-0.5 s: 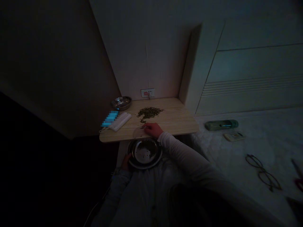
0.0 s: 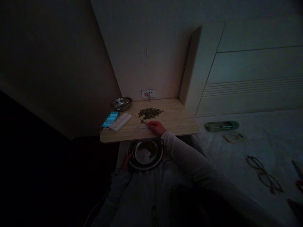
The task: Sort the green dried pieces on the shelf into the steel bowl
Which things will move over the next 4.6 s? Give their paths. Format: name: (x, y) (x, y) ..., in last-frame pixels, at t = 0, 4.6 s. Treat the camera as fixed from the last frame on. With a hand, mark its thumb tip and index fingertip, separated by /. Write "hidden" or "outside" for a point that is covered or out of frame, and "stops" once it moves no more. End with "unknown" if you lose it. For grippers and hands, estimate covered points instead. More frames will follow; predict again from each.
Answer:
clear plastic scraper: (142, 128) (159, 125)
right hand: (149, 127)/(146, 126) (166, 124)/(164, 123)

